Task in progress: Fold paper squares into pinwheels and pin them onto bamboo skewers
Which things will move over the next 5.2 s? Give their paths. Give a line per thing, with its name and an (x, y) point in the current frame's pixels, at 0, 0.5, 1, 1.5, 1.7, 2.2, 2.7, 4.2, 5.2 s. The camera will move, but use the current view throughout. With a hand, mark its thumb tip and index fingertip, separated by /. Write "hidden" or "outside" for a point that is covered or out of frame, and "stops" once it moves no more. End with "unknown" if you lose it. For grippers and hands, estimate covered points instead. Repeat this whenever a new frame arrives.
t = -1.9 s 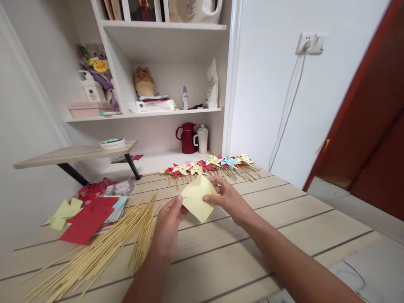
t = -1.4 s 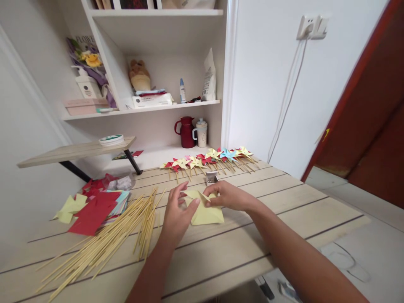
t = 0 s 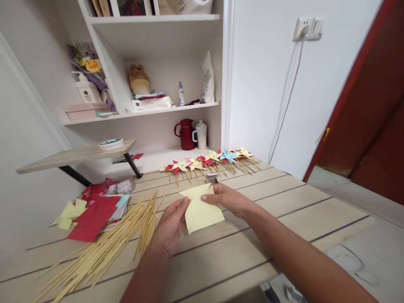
pale yellow pinwheel paper: (201, 208) (203, 210) (202, 212) (201, 205) (201, 202) (199, 202) (197, 202) (184, 194) (182, 192)
left hand: (191, 197)/(198, 198) (199, 204)/(199, 208) (201, 205)/(197, 209) (198, 202)/(198, 207) (197, 202)/(201, 205) (197, 201)/(199, 204) (195, 203)/(195, 204) (187, 198)/(185, 202) (184, 196)/(183, 197)
right hand: (201, 200)/(199, 204) (200, 201)/(200, 204) (201, 210)/(197, 205) (200, 203)/(197, 196) (200, 200)/(197, 194) (198, 201)/(197, 196) (198, 195)/(199, 195) (194, 199)/(198, 202) (193, 199)/(196, 192)

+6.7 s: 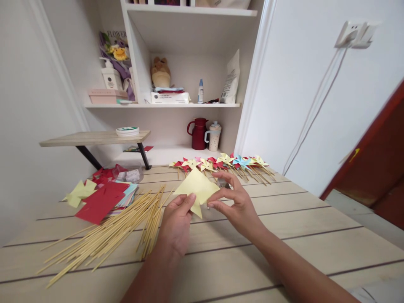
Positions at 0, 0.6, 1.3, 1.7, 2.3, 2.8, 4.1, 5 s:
pale yellow pinwheel paper: (197, 190) (200, 191) (202, 191) (202, 189) (213, 200) (214, 188) (192, 194) (197, 194)
left hand: (199, 193)/(196, 195) (203, 195)/(199, 198) (207, 196)/(205, 195) (207, 195)/(205, 199) (210, 203)/(213, 203) (212, 197)/(203, 188) (189, 192)/(189, 191) (200, 196)/(196, 198)
right hand: (208, 201)/(209, 204) (210, 197)/(213, 203) (210, 197)/(214, 204) (209, 197)/(216, 192) (216, 198)/(211, 201) (215, 194)/(212, 189) (205, 207)/(201, 205) (208, 199)/(210, 204)

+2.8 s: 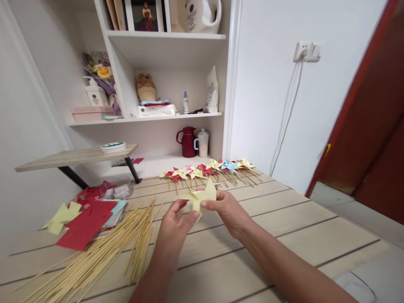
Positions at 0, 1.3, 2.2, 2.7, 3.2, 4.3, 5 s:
pale yellow pinwheel paper: (200, 198) (180, 206) (184, 205) (188, 206) (188, 206) (195, 214) (198, 206)
left hand: (198, 207)/(190, 198) (177, 204)/(177, 203) (186, 208)/(184, 210) (190, 209)/(188, 211) (191, 209)/(188, 212) (190, 214)/(199, 214) (198, 209)/(195, 210)
right hand: (200, 204)/(199, 199) (193, 218)/(188, 217) (195, 209)/(197, 214) (195, 210)/(198, 215) (195, 210)/(198, 216) (205, 209)/(197, 214) (198, 207)/(196, 204)

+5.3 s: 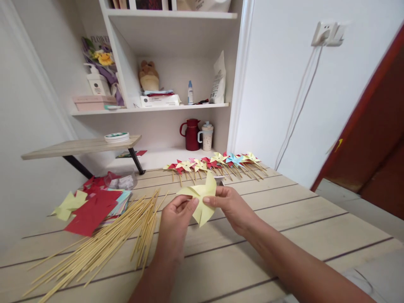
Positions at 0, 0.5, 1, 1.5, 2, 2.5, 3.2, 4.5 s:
pale yellow pinwheel paper: (202, 198) (202, 198) (200, 201) (183, 197) (183, 197) (190, 195) (192, 196) (195, 197)
left hand: (200, 199)/(198, 198) (202, 199)/(199, 197) (201, 199)/(197, 205) (181, 193)/(181, 195) (182, 195)/(182, 196) (190, 195)/(188, 199) (192, 197)/(189, 201) (196, 198)/(192, 201)
right hand: (203, 201)/(199, 198) (202, 199)/(199, 198) (199, 203)/(198, 202) (200, 206)/(196, 189) (196, 211)/(191, 214) (199, 200)/(200, 206) (200, 201)/(201, 206) (198, 203)/(204, 206)

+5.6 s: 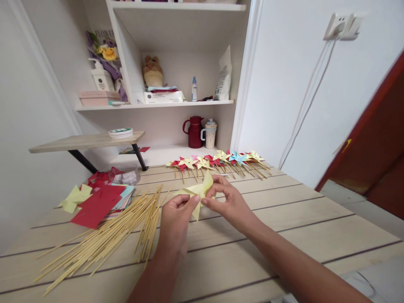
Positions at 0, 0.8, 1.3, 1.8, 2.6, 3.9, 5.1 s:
right hand: (202, 200)/(210, 204) (212, 182)/(212, 169) (221, 173)/(207, 175) (202, 194)/(205, 194) (200, 197)/(205, 203) (202, 197)/(202, 199) (203, 194)/(210, 198)

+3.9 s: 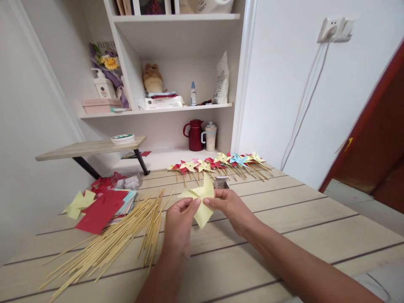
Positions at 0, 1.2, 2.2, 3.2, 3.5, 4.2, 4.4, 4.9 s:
right hand: (203, 200)/(203, 203) (204, 197)/(211, 202) (205, 197)/(207, 201) (205, 199)/(209, 203) (207, 195)/(211, 199) stops

